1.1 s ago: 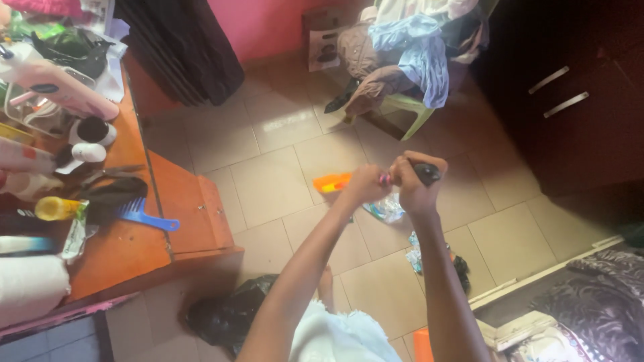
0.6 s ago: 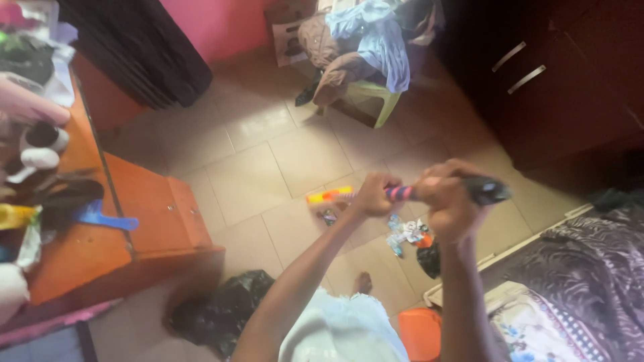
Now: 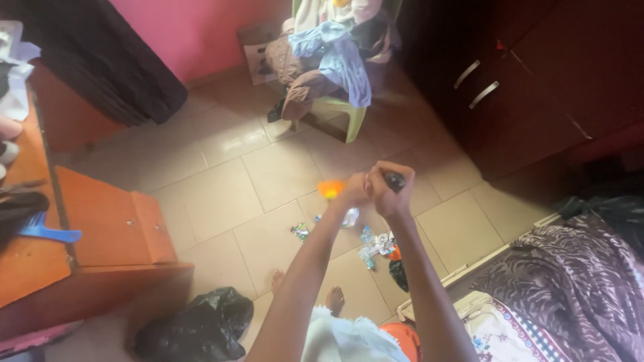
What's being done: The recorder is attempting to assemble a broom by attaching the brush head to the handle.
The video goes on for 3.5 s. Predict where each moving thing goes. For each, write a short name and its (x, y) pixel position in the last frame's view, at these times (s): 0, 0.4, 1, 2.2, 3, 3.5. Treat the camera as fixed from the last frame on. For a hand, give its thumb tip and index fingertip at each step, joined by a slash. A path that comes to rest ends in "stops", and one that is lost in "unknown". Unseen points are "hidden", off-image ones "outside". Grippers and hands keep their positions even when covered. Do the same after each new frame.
broom with orange head and striped handle: (360, 185) (406, 198) (437, 151) (448, 172) (460, 203) (436, 227)
crumpled silvery plastic bag: (348, 217) (354, 248) stops
left hand: (379, 188)/(377, 187) (420, 212)/(411, 211) (445, 181)/(455, 174) (451, 201)/(455, 199) (457, 231)/(465, 227) (437, 246)/(434, 237)
right hand: (375, 170)/(374, 184) (445, 186)/(447, 189) (467, 150)/(461, 155) (462, 162)/(453, 168) (507, 209)/(484, 214) (468, 235)/(452, 239)

